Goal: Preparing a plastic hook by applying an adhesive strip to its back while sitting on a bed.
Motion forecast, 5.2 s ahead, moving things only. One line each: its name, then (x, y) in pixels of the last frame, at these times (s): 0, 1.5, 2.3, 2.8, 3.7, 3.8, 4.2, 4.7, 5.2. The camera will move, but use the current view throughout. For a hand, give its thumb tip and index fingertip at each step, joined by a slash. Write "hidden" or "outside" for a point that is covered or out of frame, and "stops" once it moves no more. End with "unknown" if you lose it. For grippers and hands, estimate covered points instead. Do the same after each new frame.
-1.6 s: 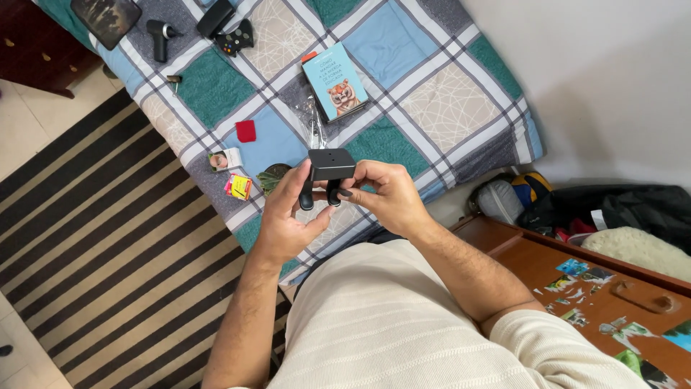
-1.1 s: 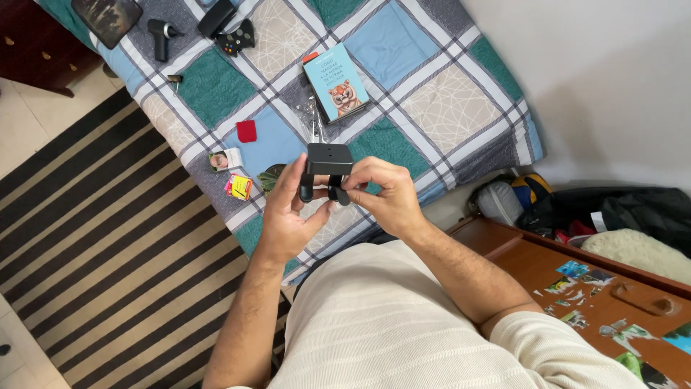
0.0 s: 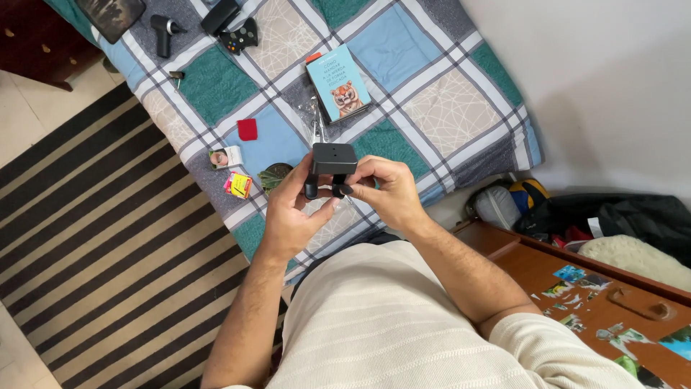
black plastic hook: (331, 168) (342, 163) (335, 151) (337, 147) (335, 150) (336, 149) (338, 149) (340, 149) (346, 156)
black adhesive strip: (344, 190) (344, 180) (338, 175) (340, 172) (337, 175) stops
left hand: (336, 198)/(314, 149) (339, 193)/(328, 162) (333, 189)/(327, 167) (333, 188)/(327, 167) (331, 194)/(324, 172) (332, 192)/(324, 170) (332, 192)/(325, 170) (333, 190)/(324, 169) (333, 194)/(324, 175)
right hand: (340, 190)/(349, 184) (339, 179)/(349, 177) (341, 178)/(352, 167) (340, 175)/(350, 166) (338, 179)/(346, 171) (338, 179)/(346, 170) (339, 179)/(350, 170) (337, 179)/(347, 171) (331, 184)/(346, 163)

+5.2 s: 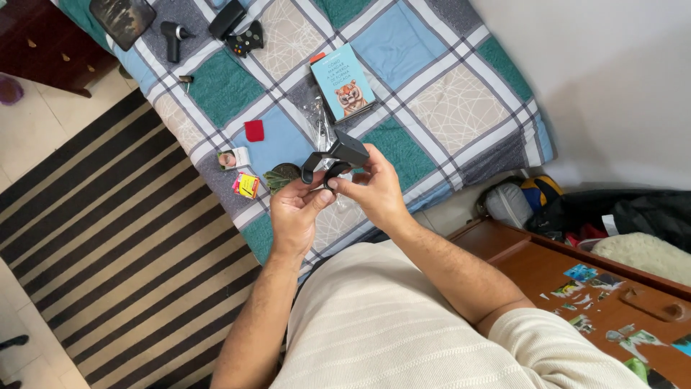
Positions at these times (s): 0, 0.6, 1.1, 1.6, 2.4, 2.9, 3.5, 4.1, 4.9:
black plastic hook: (340, 155) (327, 164) (326, 163) (331, 163) (325, 159) (324, 152) (316, 158) (315, 159) (319, 166)
left hand: (329, 192)/(320, 174) (326, 184)/(320, 174) (322, 176)/(317, 171) (326, 177)/(321, 171) (310, 169)/(330, 172) (325, 170)/(333, 168) (323, 172)/(323, 161) (315, 168)/(321, 161) (340, 179)/(329, 174)
right hand: (324, 183)/(339, 161) (331, 180)/(333, 173) (327, 181)/(330, 172) (331, 185)/(329, 175) (335, 170)/(326, 165) (331, 167)/(337, 159) (332, 170)/(334, 158) (335, 170)/(338, 165) (347, 175)/(344, 163)

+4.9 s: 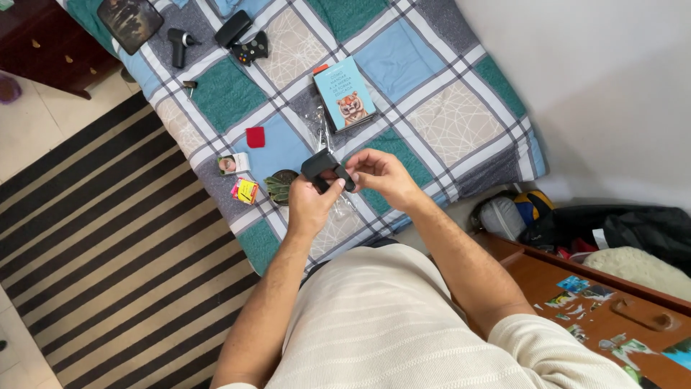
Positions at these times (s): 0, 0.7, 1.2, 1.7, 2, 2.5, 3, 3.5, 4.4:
left hand: (343, 182)/(333, 177) (344, 182)/(338, 181) (346, 184)/(345, 181) (350, 185)/(346, 182) (346, 184)/(343, 183) (343, 179)/(340, 177) (346, 175)/(341, 179) (346, 175)/(335, 180) (328, 160)/(337, 179)

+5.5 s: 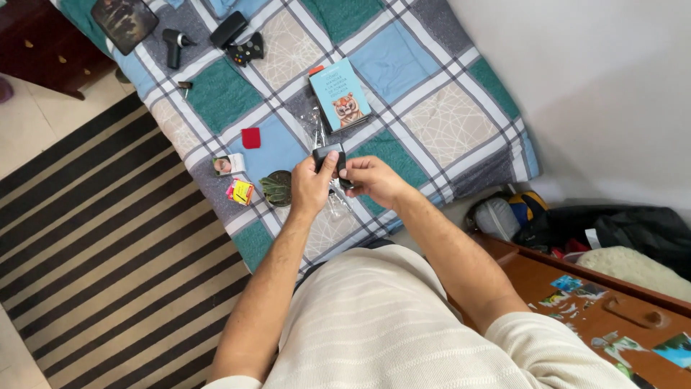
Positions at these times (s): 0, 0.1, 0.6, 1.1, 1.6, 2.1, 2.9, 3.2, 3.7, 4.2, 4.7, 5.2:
black plastic hook: (331, 161) (331, 162) (329, 160) (330, 158) (325, 160) (309, 170) (193, 279) (139, 352) outside outside outside outside
left hand: (334, 151)/(337, 172) (334, 154)/(335, 174) (334, 151)/(338, 172) (331, 149)/(334, 173) (335, 155)/(332, 165) (304, 157)/(317, 177) (166, 283)/(195, 273) (112, 361)/(133, 342) outside outside outside outside
right hand: (340, 173)/(341, 178) (337, 176)/(341, 182) (341, 173)/(335, 178) (340, 171)/(342, 183) (342, 178)/(337, 177) (328, 179)/(321, 176) (226, 231)/(232, 243) (161, 303)/(168, 308) outside outside outside outside

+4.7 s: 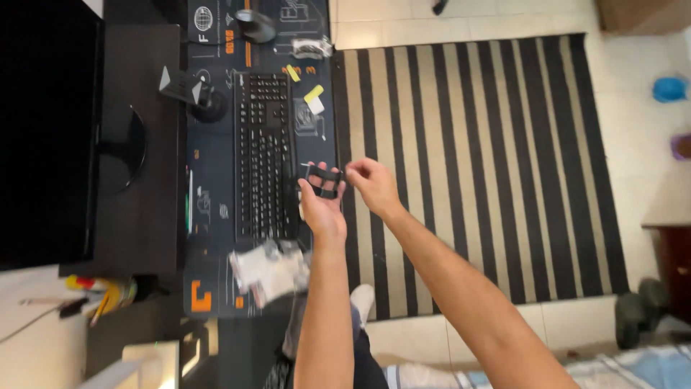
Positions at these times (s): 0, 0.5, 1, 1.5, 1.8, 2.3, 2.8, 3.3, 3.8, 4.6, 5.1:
black plastic hook: (323, 182) (302, 147) (303, 154) (454, 307) outside outside outside outside outside outside outside
black adhesive strip: (313, 94) (310, 95) (320, 108) (480, 306) outside outside outside outside outside outside outside
left hand: (300, 179)/(311, 165) (284, 142)/(297, 138) (290, 149)/(299, 144) (482, 317)/(474, 298) outside outside outside outside outside outside outside
right hand: (347, 171)/(347, 168) (298, 120)/(301, 106) (320, 115)/(316, 101) (479, 307)/(490, 289) outside outside outside outside outside outside outside

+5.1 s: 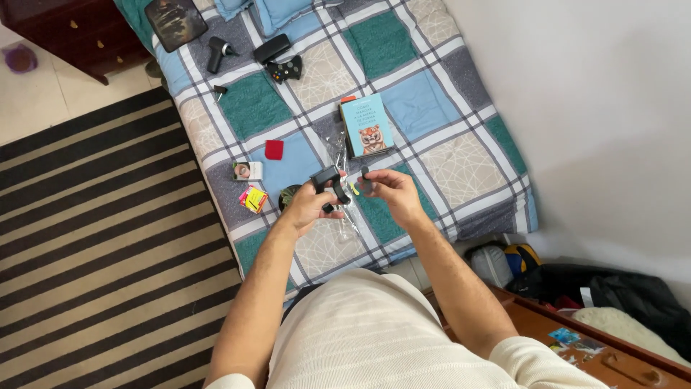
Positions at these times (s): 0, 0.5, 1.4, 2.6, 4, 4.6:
black plastic hook: (329, 182) (344, 183) (346, 208) (356, 210) (361, 210) (362, 211)
black adhesive strip: (364, 179) (371, 187) (361, 198) stops
left hand: (336, 197)/(341, 175) (341, 197)/(345, 178) (345, 195)/(346, 179) (362, 190)/(365, 187) stops
right hand: (368, 184)/(366, 176) (373, 194)/(378, 170) (361, 202)/(365, 199) (366, 194)/(366, 194) stops

